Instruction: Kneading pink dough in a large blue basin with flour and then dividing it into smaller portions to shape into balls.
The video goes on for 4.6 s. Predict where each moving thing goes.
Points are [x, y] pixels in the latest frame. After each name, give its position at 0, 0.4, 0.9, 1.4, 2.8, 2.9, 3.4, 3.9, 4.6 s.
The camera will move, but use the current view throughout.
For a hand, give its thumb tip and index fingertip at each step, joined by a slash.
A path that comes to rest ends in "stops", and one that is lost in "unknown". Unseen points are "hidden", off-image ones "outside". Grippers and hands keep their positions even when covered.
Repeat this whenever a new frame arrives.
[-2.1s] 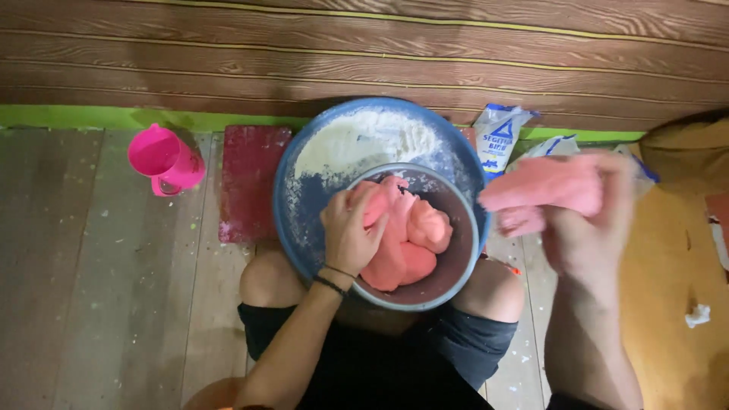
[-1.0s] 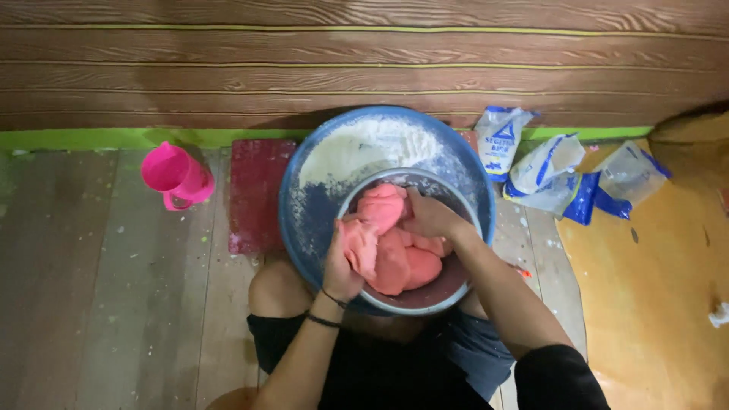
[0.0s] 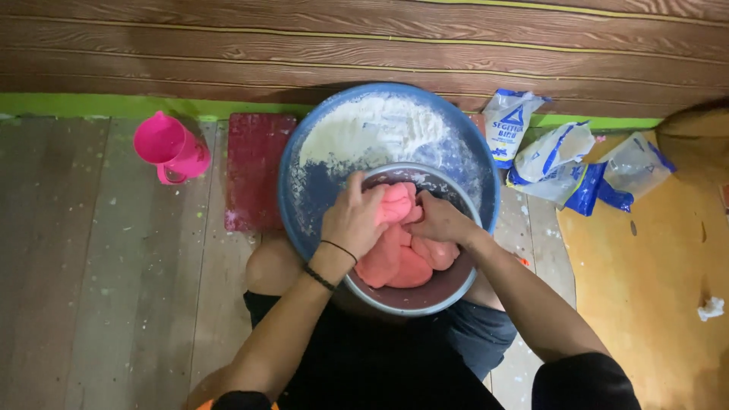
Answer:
grey mixing bowl: [410, 239] [410, 239] [410, 239] [401, 254] [398, 179] [400, 184] [408, 185] [404, 188] [401, 189]
large mass of pink dough: [401, 239] [406, 242] [392, 250] [394, 263] [400, 188] [394, 196] [399, 198] [408, 202] [391, 200]
small piece of pink dough: hidden hidden [392, 300] [325, 240] [338, 157] [340, 161] [332, 167] [400, 145] [392, 134]
left hand: [386, 228]/[380, 191] [398, 225]/[391, 202] [402, 311]/[418, 283] [352, 242]/[329, 219] [340, 159]/[333, 166] [342, 159]/[333, 165] [346, 164]/[332, 151] [407, 162]/[393, 130] [318, 176]/[307, 168]
right hand: [405, 234]/[417, 206] [403, 231]/[412, 191] [393, 228]/[416, 208] [390, 246]/[392, 210] [426, 226]/[407, 185] [408, 236]/[385, 209] [434, 240]/[431, 185] [451, 207]/[456, 172] [459, 171]/[465, 156]

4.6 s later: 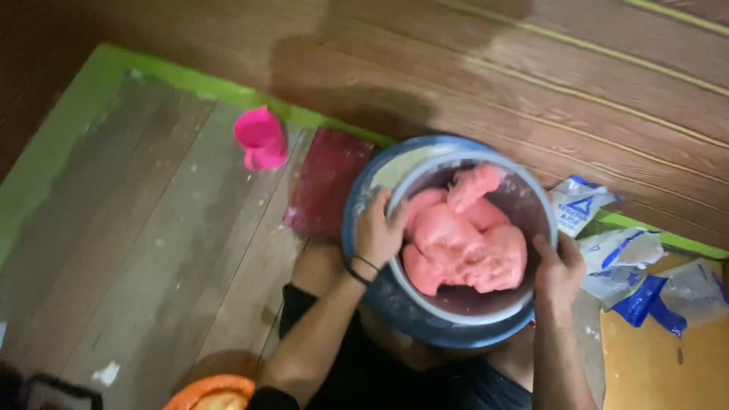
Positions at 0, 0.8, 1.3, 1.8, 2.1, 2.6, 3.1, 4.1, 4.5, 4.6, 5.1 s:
grey mixing bowl: [472, 237] [297, 197] [298, 184] [305, 180] [310, 186] stops
large blue basin: [447, 240] [447, 240] [447, 240] [447, 240] [447, 240] [458, 238] [448, 246] [450, 246] [455, 260] [445, 240] [470, 257]
large mass of pink dough: [461, 244] [301, 202] [298, 190] [304, 186] [311, 189] [320, 193] stops
small piece of pink dough: [474, 186] [294, 171] [296, 160] [293, 167] stops
left hand: [404, 202]/[394, 192] [227, 202]/[235, 204] [231, 180]/[240, 188] [251, 195]/[252, 199] [266, 206]/[257, 212] [358, 261]/[345, 236] [347, 253]/[341, 226] [406, 339]/[412, 327] [378, 270]/[389, 262] [389, 277]/[398, 263] [419, 301]/[424, 285]
right hand: [533, 237]/[542, 225] [332, 162]/[331, 149] [343, 160]/[347, 146] [309, 188]/[319, 179] [299, 213]/[316, 198] [461, 235]/[475, 221] [561, 325]/[567, 332] [497, 305]/[500, 291] [490, 306]/[497, 292] [487, 290]/[500, 282] [478, 312]/[479, 289]

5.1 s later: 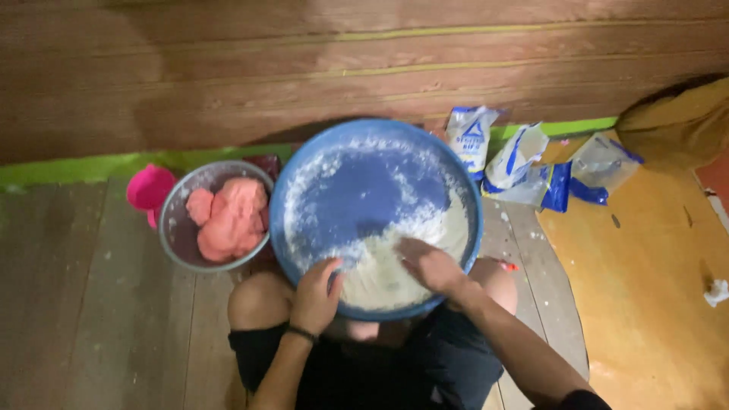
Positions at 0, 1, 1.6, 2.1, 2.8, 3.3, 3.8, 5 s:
left hand: [342, 279]/[341, 263] [296, 248]/[278, 216] [380, 187]/[394, 180] [396, 207]/[401, 199] [379, 236]/[369, 243] [385, 245]/[366, 245] [394, 212]/[377, 214] [342, 236]/[348, 236]
right hand: [403, 265]/[396, 245] [404, 273]/[399, 247] [398, 215]/[395, 200] [397, 211]/[391, 211] [411, 235]/[413, 238] [407, 245]/[412, 248] [404, 244]/[400, 242] [328, 134]/[321, 128]

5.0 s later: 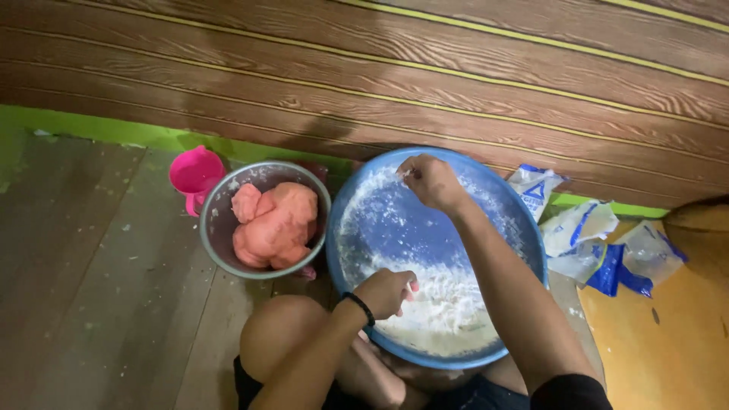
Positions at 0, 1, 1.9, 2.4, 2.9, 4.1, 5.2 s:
left hand: [407, 297]/[411, 296] [413, 289]/[399, 298] [407, 288]/[401, 294] [400, 282]/[401, 284] [401, 276]/[404, 275] [434, 219]/[435, 233] [328, 242]/[334, 238]
right hand: [408, 183]/[402, 175] [489, 259]/[485, 261] [390, 213]/[386, 207] [448, 169]/[445, 163] [496, 220]/[496, 222] [456, 256]/[455, 258] [472, 258]/[467, 223]

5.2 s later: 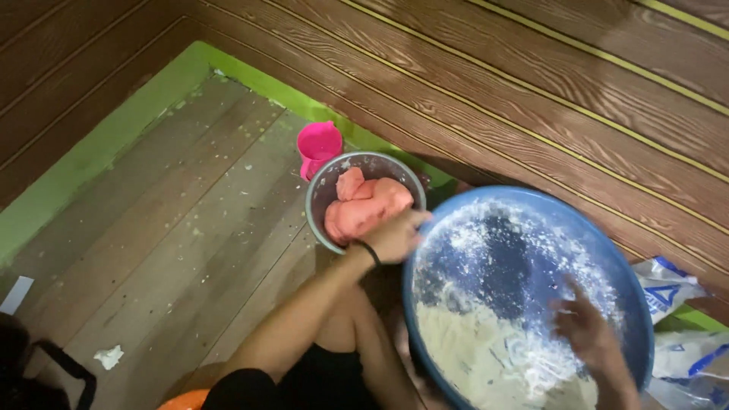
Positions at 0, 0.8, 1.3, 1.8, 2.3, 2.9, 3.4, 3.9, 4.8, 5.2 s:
small piece of pink dough: [350, 183] [387, 144] [524, 294] [519, 305] [521, 303] [527, 302] [527, 315] [503, 268] [501, 275] [503, 277]
metal spoon: hidden hidden hidden hidden hidden hidden hidden hidden [528, 302] [496, 298]
left hand: [415, 235]/[422, 234] [383, 153]/[382, 154] [507, 304]/[521, 265] [495, 300]/[501, 286] [516, 312]/[515, 298] [518, 316]/[528, 291] [524, 329]/[529, 301] [530, 278]/[515, 257] [495, 282]/[488, 272] [491, 279]/[489, 277]
right hand: [558, 316]/[567, 279] [527, 357]/[518, 344] [530, 301]/[535, 284] [531, 328]/[540, 301] outside outside outside outside/[621, 401] [524, 335]/[529, 302] [493, 316]/[500, 288]

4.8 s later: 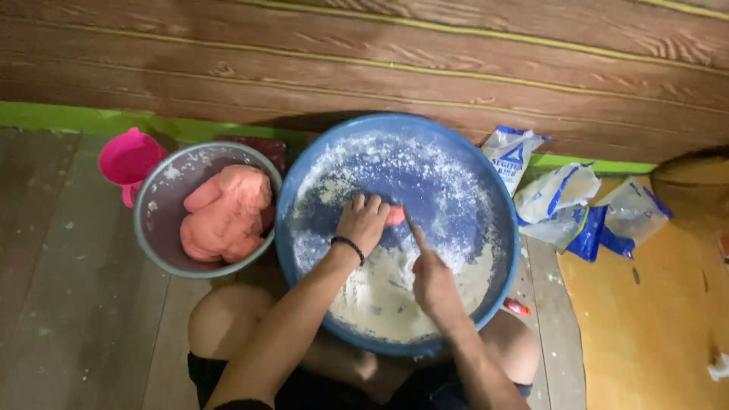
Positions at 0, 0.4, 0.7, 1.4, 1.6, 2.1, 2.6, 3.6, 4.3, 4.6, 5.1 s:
small piece of pink dough: [388, 214] [390, 215] [385, 221] [348, 216] stops
small ball of pink dough: hidden [396, 214] [396, 222] [410, 236] [415, 237] [394, 256] [349, 238] [401, 269] [404, 277] [407, 265] [406, 261]
metal spoon: [415, 233] [394, 237] [399, 245] [472, 241] [459, 254] [456, 257] [452, 263] stops
left hand: [387, 221]/[378, 215] [382, 221]/[380, 220] [376, 213]/[370, 210] [406, 237]/[410, 226] [422, 246]/[417, 232] [407, 253]/[405, 248] [349, 228]/[355, 227] [401, 270]/[399, 258] [405, 262]/[409, 264] [397, 263]/[398, 263] [402, 258]/[402, 254]
right hand: [422, 265]/[417, 231] [397, 255]/[393, 225] [405, 272]/[400, 238] [472, 254]/[461, 228] [458, 263]/[455, 245] [417, 258]/[414, 250] [364, 225]/[361, 215] [409, 255]/[400, 252] [414, 276]/[400, 248] [409, 271]/[399, 252] [423, 267]/[413, 251]

